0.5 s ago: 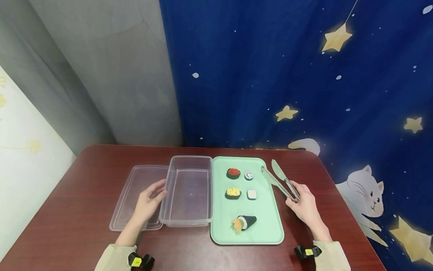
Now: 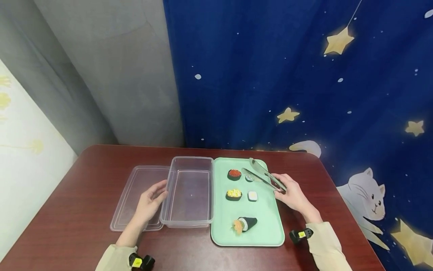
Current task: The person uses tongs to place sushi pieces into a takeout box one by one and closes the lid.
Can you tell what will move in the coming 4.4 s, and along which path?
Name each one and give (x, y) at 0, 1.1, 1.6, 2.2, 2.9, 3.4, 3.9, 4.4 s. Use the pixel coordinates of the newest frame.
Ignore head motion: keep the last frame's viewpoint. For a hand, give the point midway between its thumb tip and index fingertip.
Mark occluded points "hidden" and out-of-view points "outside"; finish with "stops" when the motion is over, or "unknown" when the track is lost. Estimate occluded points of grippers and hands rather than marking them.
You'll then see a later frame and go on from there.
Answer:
metal tongs: (275, 184) (259, 178) (259, 177) (258, 170) (228, 167) (210, 168) (205, 167) (205, 169)
red roe sushi: (234, 175) (235, 173) (235, 172) (231, 165) (202, 164) (187, 168) (185, 169) (185, 173)
right hand: (270, 183) (255, 180) (256, 179) (253, 172) (224, 168) (208, 168) (202, 168) (201, 170)

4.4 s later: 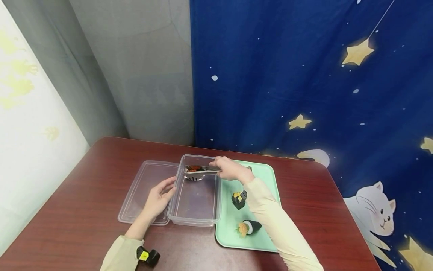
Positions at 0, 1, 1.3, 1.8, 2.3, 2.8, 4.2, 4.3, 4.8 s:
metal tongs: (214, 169) (229, 165) (245, 167) (267, 173) (277, 182) (278, 187) (275, 179) (273, 177) (259, 168)
round maki roll: (257, 182) (257, 182) (257, 182) (257, 182) (257, 182) (257, 182) (255, 170) (253, 168) (236, 159)
right hand: (209, 169) (226, 166) (240, 167) (264, 174) (275, 184) (275, 188) (273, 180) (270, 177) (255, 169)

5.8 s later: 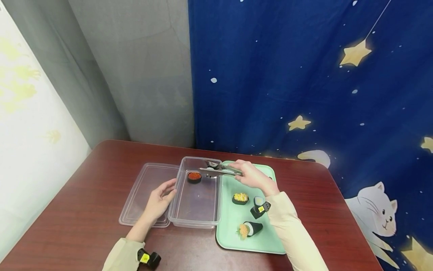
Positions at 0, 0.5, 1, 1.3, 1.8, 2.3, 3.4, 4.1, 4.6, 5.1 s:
metal tongs: (232, 171) (226, 170) (223, 171) (223, 171) (222, 170) (228, 171) (265, 188) (272, 204) (273, 203) (274, 199)
round maki roll: (212, 168) (210, 173) (208, 175) (209, 176) (208, 178) stops
right hand: (228, 171) (223, 170) (220, 171) (222, 170) (220, 172) (224, 171) (261, 189) (264, 203) (266, 204) (269, 200)

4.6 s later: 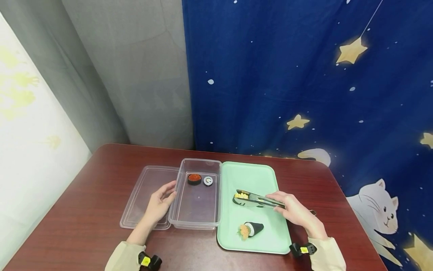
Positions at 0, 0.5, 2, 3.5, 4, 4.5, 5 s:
metal tongs: (273, 202) (274, 199) (234, 176) (214, 185) (214, 186) (224, 182) (252, 180)
yellow corn sushi: (241, 197) (243, 193) (204, 176) (191, 190) (191, 193) stops
right hand: (266, 204) (268, 200) (229, 177) (210, 184) (211, 185) (219, 182) (247, 180)

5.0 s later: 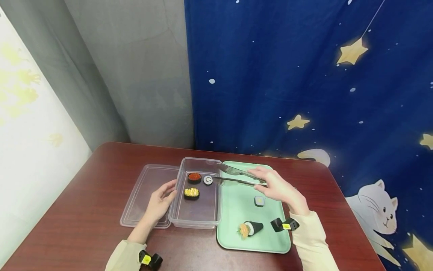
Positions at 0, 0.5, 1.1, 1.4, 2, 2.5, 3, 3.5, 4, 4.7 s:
metal tongs: (252, 179) (276, 191) (286, 202) (287, 203) (289, 206) (286, 196) (269, 181) (245, 176) (236, 178) (228, 181)
square white maki roll: (259, 201) (259, 201) (259, 201) (259, 201) (260, 199) (257, 189) (238, 175) (215, 174) (208, 182) (206, 191)
right hand: (247, 180) (271, 191) (283, 203) (284, 205) (284, 208) (281, 198) (265, 182) (240, 176) (229, 179) (224, 181)

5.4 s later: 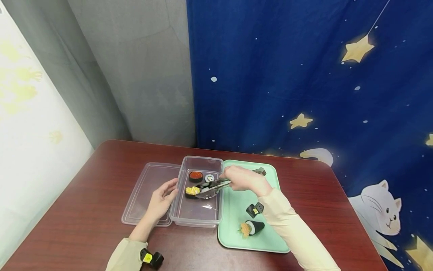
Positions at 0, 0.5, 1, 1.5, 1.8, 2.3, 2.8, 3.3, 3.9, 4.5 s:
metal tongs: (225, 183) (225, 183) (240, 180) (266, 193) (281, 208) (292, 226) (289, 226) (288, 225) (288, 220) (275, 197)
cone-shaped sushi hand roll: (252, 228) (252, 228) (252, 228) (252, 228) (252, 228) (252, 228) (252, 228) (252, 225) (250, 215) (237, 192)
right hand: (223, 182) (224, 182) (233, 181) (260, 195) (274, 209) (284, 226) (284, 228) (282, 227) (282, 221) (270, 199)

